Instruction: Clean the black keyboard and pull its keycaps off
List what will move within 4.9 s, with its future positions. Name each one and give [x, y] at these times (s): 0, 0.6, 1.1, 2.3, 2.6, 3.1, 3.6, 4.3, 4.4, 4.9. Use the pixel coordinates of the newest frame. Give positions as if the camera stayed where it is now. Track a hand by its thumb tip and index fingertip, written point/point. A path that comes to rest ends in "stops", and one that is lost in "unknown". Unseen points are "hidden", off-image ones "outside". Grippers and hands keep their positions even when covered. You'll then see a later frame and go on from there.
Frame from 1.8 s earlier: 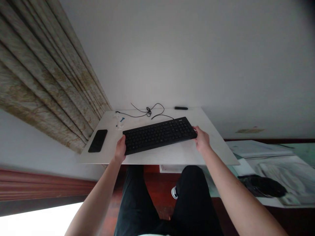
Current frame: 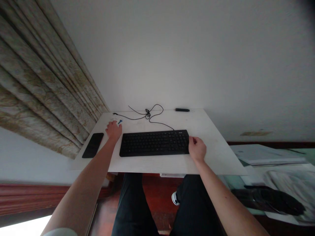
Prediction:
small blue cleaning brush: [119, 123] [120, 124] [121, 122] [183, 132] [192, 131] [193, 132] [199, 136] [150, 124] [140, 124] [128, 128]
left hand: [120, 125]/[116, 122] [119, 124]/[118, 124] [119, 122]/[121, 122] [181, 130]/[183, 132] [167, 135]/[170, 132] [125, 143]/[123, 139] [127, 147]/[125, 139] [122, 145]/[126, 140] stops
right hand: [191, 137]/[189, 140] [191, 136]/[189, 139] [191, 135]/[189, 139] [184, 139]/[183, 141] [191, 137]/[188, 140] [192, 136]/[190, 140] [198, 138]/[194, 141] [152, 127]/[152, 126] [142, 126]/[141, 126] [129, 124]/[131, 127]

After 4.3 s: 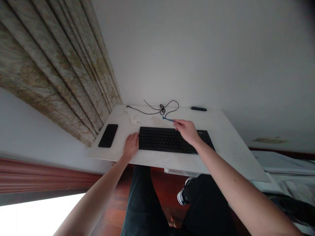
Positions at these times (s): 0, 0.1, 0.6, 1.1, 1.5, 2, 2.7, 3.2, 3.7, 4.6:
small blue cleaning brush: [170, 120] [159, 119] [146, 122] [146, 123] [145, 124] [149, 124] [153, 124] [147, 124] [149, 124] [161, 125]
right hand: [173, 123]/[171, 123] [162, 121]/[160, 121] [147, 118]/[148, 121] [144, 120]/[144, 123] [143, 121]/[143, 126] [147, 121]/[147, 125] [151, 121]/[152, 126] [145, 123]/[144, 125] [148, 123]/[147, 126] [161, 124]/[160, 126]

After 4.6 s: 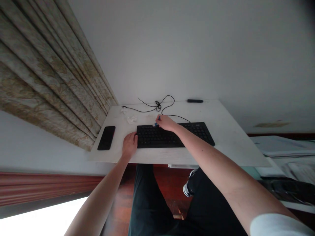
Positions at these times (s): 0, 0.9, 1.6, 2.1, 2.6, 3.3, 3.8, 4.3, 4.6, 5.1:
small blue cleaning brush: [157, 122] [184, 120] [211, 120] [191, 118] [197, 119] [207, 120] [199, 121] [209, 118] [164, 121] [139, 125]
right hand: [157, 121]/[156, 123] [183, 120]/[182, 122] [210, 120]/[208, 122] [190, 117]/[188, 118] unknown

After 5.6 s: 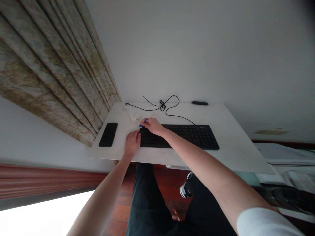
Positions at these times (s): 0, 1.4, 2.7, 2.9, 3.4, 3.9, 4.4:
small blue cleaning brush: [143, 124] [142, 123] [157, 124] [162, 125] [168, 125] [167, 125] [173, 124]
right hand: [142, 124]/[140, 127] [142, 124]/[141, 127] [158, 124]/[156, 128] [161, 125]/[161, 129] [166, 125]/[165, 128] [168, 124]/[165, 128] [172, 125]/[171, 128]

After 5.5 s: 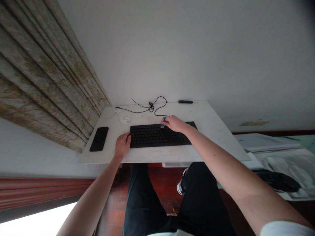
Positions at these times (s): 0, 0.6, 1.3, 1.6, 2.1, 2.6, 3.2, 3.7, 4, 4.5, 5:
small blue cleaning brush: [163, 123] [173, 121] [184, 122] [191, 121] [195, 119] [189, 121] [193, 119] [188, 121] [189, 121] [200, 118] [203, 119]
right hand: [163, 123]/[162, 126] [172, 122]/[171, 125] [185, 122]/[183, 125] [191, 121]/[190, 125] [194, 119]/[192, 123] [189, 119]/[187, 121] [191, 118]/[190, 121] [188, 119]/[187, 122] [190, 119]/[189, 122] [196, 118]/[196, 121] [200, 118]/[197, 120]

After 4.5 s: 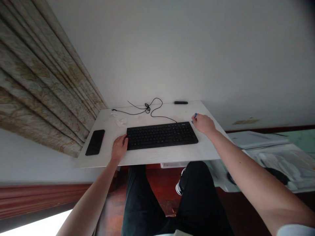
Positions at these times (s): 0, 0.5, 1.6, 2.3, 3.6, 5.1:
small blue cleaning brush: [194, 118] [197, 119] [129, 131] [138, 130] stops
right hand: [191, 119]/[191, 121] [194, 119]/[192, 121] [127, 132]/[127, 134] [137, 130]/[137, 133] [135, 131]/[137, 132] [137, 131]/[138, 133]

